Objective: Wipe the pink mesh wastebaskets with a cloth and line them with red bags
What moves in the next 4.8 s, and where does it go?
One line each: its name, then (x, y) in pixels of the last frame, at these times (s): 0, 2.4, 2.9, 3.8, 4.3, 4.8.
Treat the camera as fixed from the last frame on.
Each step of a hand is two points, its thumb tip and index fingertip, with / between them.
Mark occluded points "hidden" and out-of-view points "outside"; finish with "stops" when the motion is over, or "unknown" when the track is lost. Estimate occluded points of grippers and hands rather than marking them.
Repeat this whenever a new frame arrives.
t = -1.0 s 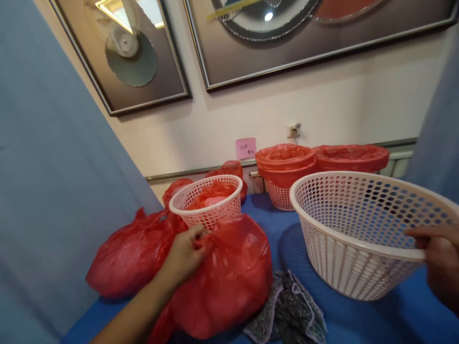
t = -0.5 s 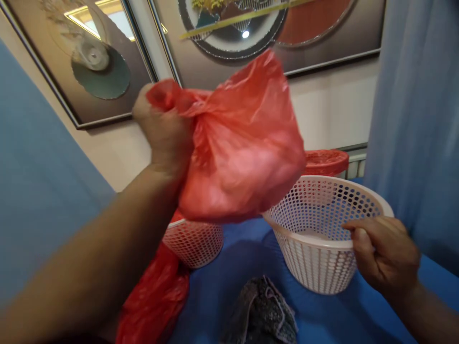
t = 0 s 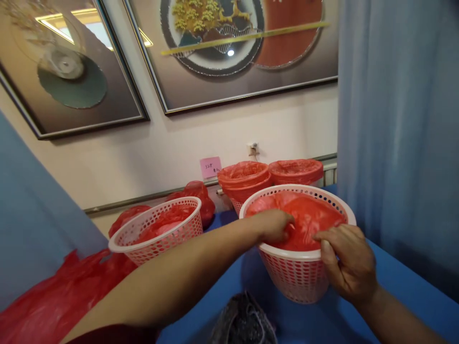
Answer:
pink mesh wastebasket: (298, 248) (225, 244) stops
filled red plastic bag: (298, 220) (223, 224) stops
pink mesh wastebasket: (245, 182) (241, 181) (244, 125) (335, 264) (338, 266) (336, 272)
red bin liner: (244, 174) (240, 172) (245, 103) (335, 240) (336, 239) (340, 232)
grey cleaning cloth: (242, 322) hidden hidden (244, 333) (249, 343) (249, 343)
right hand: (324, 245)/(315, 246) (251, 178)/(255, 177) (274, 129)/(282, 128) (435, 306)/(411, 275) (447, 308)/(449, 284) (401, 287)/(401, 275)

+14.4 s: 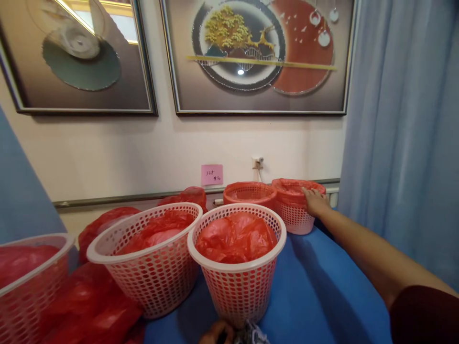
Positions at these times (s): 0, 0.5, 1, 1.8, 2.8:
pink mesh wastebasket: (296, 206) (324, 216) (402, 292) outside outside
red bin liner: (297, 191) (328, 198) (392, 254) (432, 272) (397, 273)
right hand: (305, 203)/(302, 189) (323, 207)/(328, 211) (404, 310)/(392, 300) outside/(431, 267) (448, 258)/(428, 244)

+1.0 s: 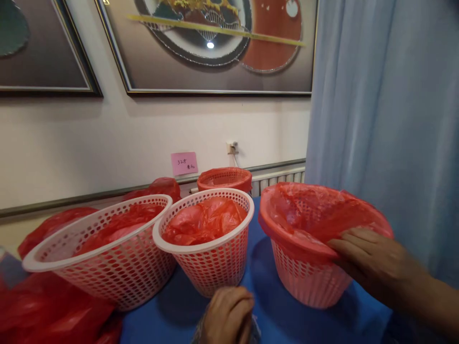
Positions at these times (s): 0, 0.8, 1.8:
pink mesh wastebasket: (316, 248) (345, 287) (345, 287)
red bin liner: (319, 220) (331, 226) (321, 232)
right hand: (333, 260)/(327, 255) (383, 252)/(357, 225) (368, 216)/(358, 208)

